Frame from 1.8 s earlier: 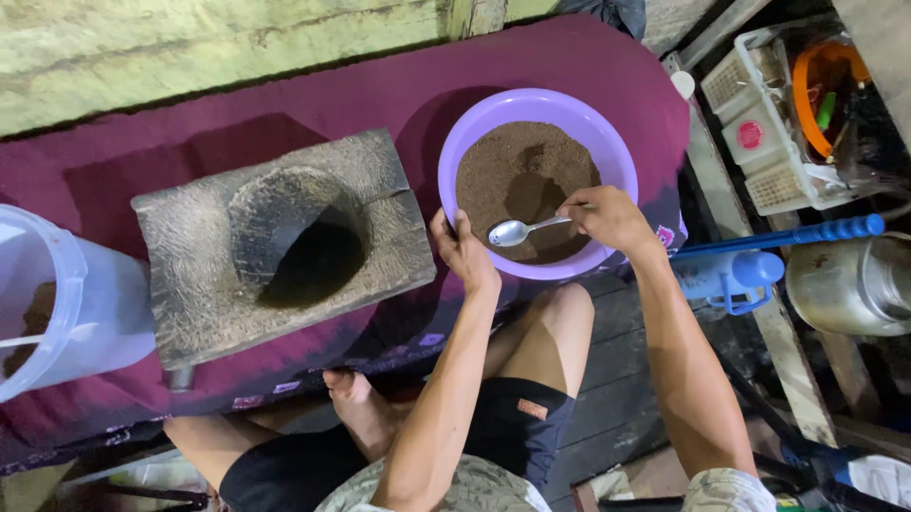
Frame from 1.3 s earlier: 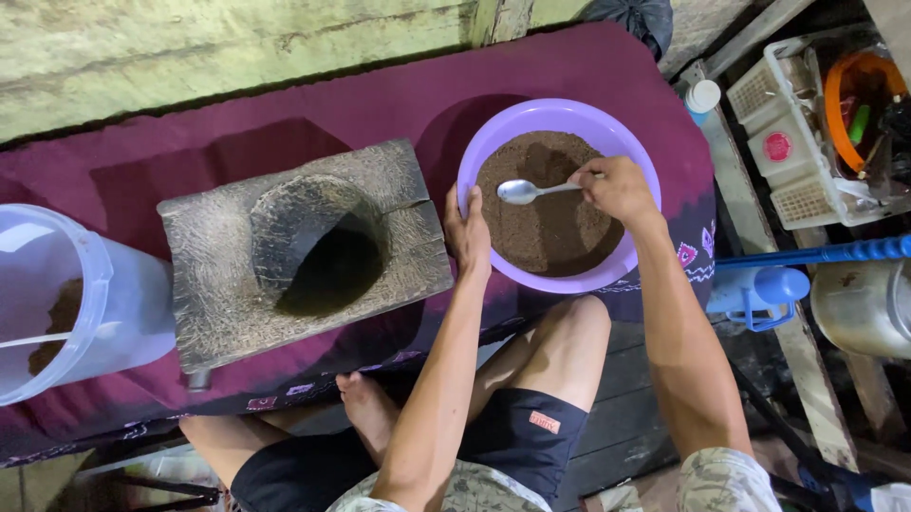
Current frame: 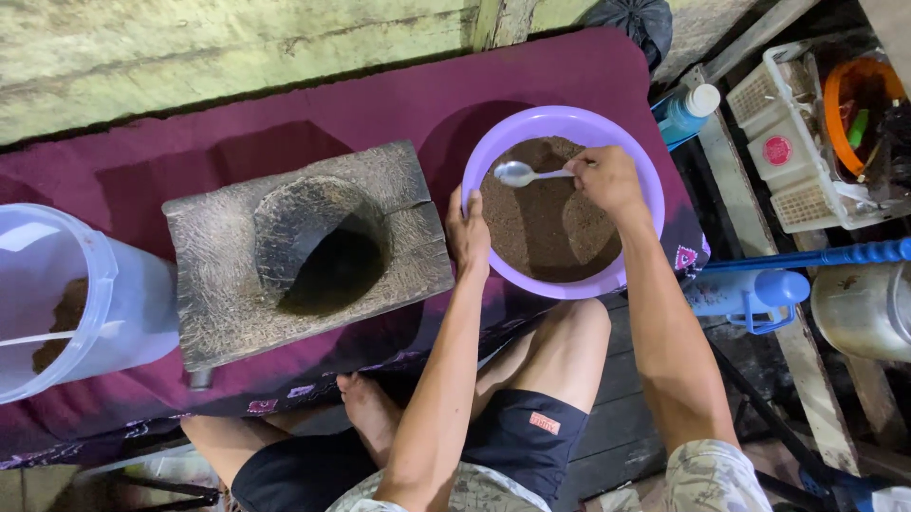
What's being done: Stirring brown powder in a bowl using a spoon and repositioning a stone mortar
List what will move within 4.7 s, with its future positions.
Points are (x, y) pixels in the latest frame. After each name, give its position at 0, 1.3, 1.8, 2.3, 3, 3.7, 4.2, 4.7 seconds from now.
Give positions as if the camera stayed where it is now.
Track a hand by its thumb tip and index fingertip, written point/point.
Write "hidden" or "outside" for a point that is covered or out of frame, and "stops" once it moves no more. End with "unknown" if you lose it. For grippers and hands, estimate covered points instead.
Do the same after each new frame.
metal spoon: (537, 175) (572, 212) (545, 175) (564, 171) (593, 183) (564, 233) (529, 186) (554, 169)
right hand: (574, 165)/(568, 167) (607, 190)/(602, 192) (584, 158)/(578, 160) (608, 165)/(601, 171) (640, 193)/(628, 195) (600, 219)/(598, 218) (566, 168)/(562, 170) (596, 160)/(591, 161)

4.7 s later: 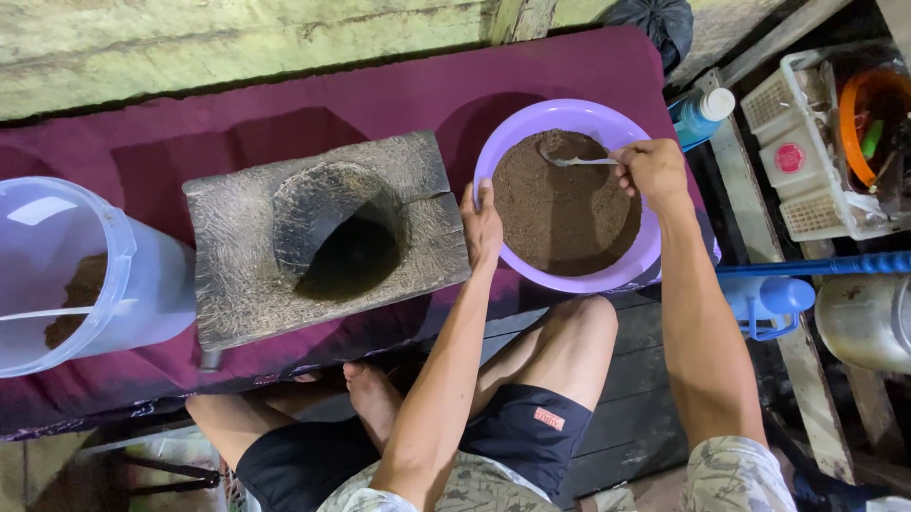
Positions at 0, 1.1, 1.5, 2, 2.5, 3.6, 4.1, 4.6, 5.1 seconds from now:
metal spoon: (575, 162) (592, 221) (587, 227) (569, 208) (582, 185) (586, 223) (566, 257) (589, 202) (590, 193)
left hand: (484, 182)/(489, 180) (495, 221)/(492, 217) (490, 196)/(479, 188) (491, 190)/(486, 177) (491, 190)/(485, 179) (491, 187)/(490, 178) (497, 214)/(485, 204) (493, 192)/(483, 180) (491, 185)/(484, 175)
right hand: (618, 154)/(613, 156) (635, 223)/(626, 217) (630, 226)/(625, 219) (603, 216)/(602, 211) (610, 198)/(615, 197) (617, 236)/(618, 231) (602, 262)/(599, 253) (612, 218)/(615, 211) (615, 210)/(616, 217)

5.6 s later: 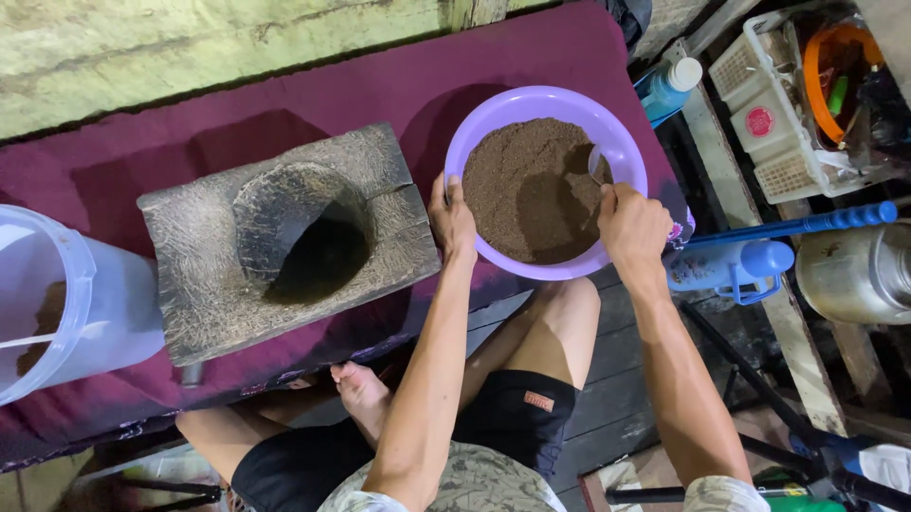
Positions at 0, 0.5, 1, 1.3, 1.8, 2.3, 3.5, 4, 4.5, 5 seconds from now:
metal spoon: (598, 174) (565, 149) (539, 148) (517, 155) (508, 201) (536, 226) (539, 158) (549, 181) (530, 224) (537, 167)
left hand: (452, 180)/(451, 168) (459, 176)/(441, 158) (457, 176)/(440, 157) (448, 179)/(441, 157) (435, 182)/(443, 164) (440, 180)/(444, 165) (458, 200)/(452, 190) (464, 171)/(459, 164) stops
right hand: (607, 191)/(611, 200) (570, 163)/(577, 174) (543, 165)/(553, 177) (526, 173)/(534, 176) (531, 209)/(529, 202) (568, 223)/(563, 218) (567, 154)/(562, 153) (585, 187)/(578, 180) (563, 208)/(557, 206) (569, 162)/(566, 159)

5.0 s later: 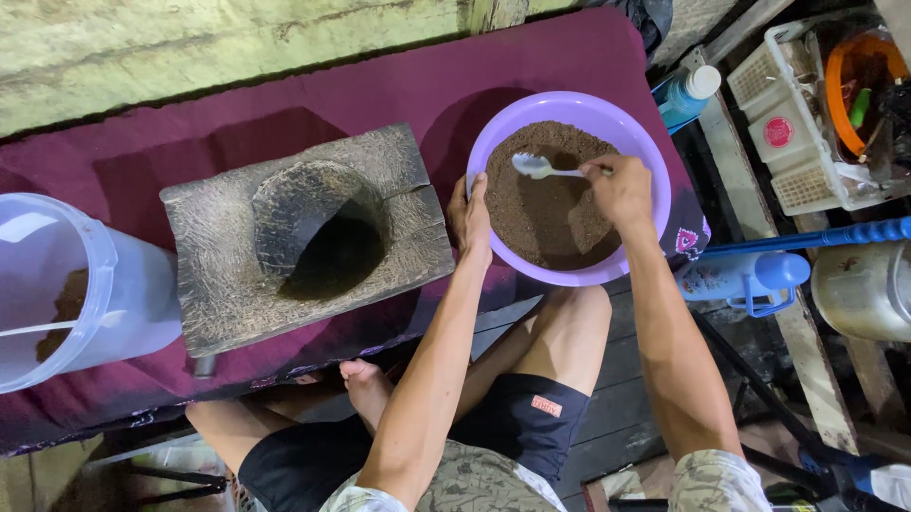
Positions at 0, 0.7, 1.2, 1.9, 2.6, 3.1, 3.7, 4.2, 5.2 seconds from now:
metal spoon: (552, 172) (597, 168) (557, 226) (531, 199) (563, 155) (578, 152) (558, 209) (542, 231) (566, 145)
left hand: (480, 175)/(477, 170) (487, 180)/(480, 171) (481, 208)/(474, 201) (474, 172)/(477, 164) (475, 176)/(475, 170) (474, 179)/(475, 171) (481, 181)/(480, 173) (483, 206)/(472, 196) (470, 178)/(473, 173)
right hand: (585, 168)/(582, 165) (631, 178)/(628, 185) (591, 226)/(585, 219) (558, 196)/(552, 192) (585, 160)/(582, 158) (597, 158)/(591, 163) (584, 217)/(580, 211) (566, 231)/(566, 228) (594, 146)/(591, 145)

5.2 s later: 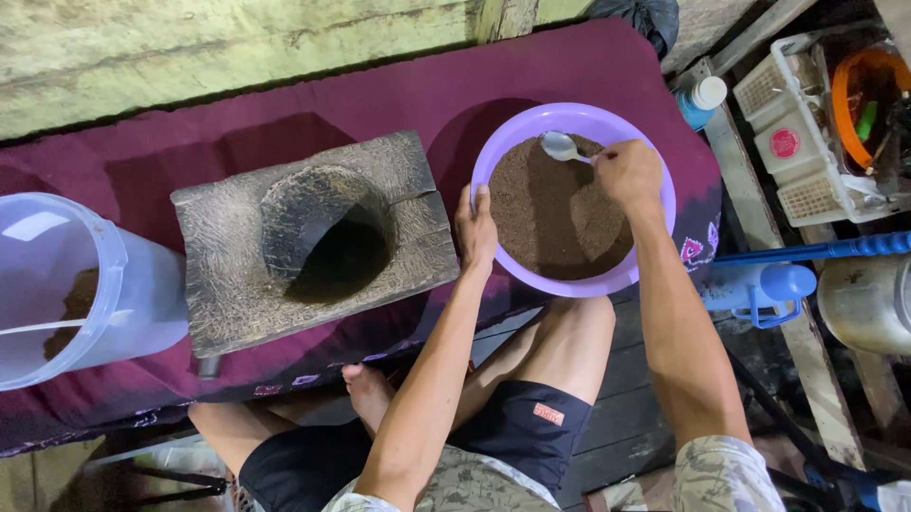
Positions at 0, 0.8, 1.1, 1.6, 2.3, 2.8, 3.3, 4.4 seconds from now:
metal spoon: (574, 155) (550, 174) (585, 156) (572, 215) (555, 182) (599, 175) (560, 227) (551, 227)
left hand: (477, 187)/(480, 181) (487, 186)/(483, 181) (486, 187)/(483, 180) (491, 200)/(487, 197) (474, 190)/(465, 183) (483, 183)/(483, 181) (490, 209)/(478, 204) (487, 206)/(479, 201)
right hand: (601, 157)/(599, 156) (577, 171)/(574, 170) (611, 160)/(609, 156) (603, 215)/(596, 211) (581, 180)/(582, 177) (633, 177)/(633, 175) (590, 217)/(587, 217) (576, 213)/(575, 214)

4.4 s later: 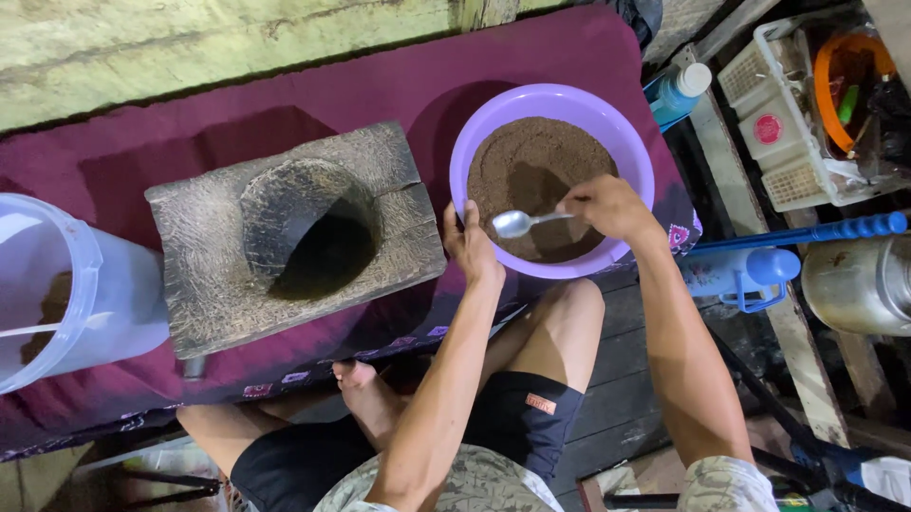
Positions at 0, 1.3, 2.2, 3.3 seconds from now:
metal spoon: (534, 219) (515, 198) (529, 145) (516, 175)
left hand: (469, 199)/(461, 194) (464, 188)/(467, 183) (460, 170)/(459, 166) (462, 176)/(458, 169)
right hand: (558, 204)/(557, 205) (541, 185)/(540, 184) (555, 157)/(551, 152) (548, 168)/(545, 167)

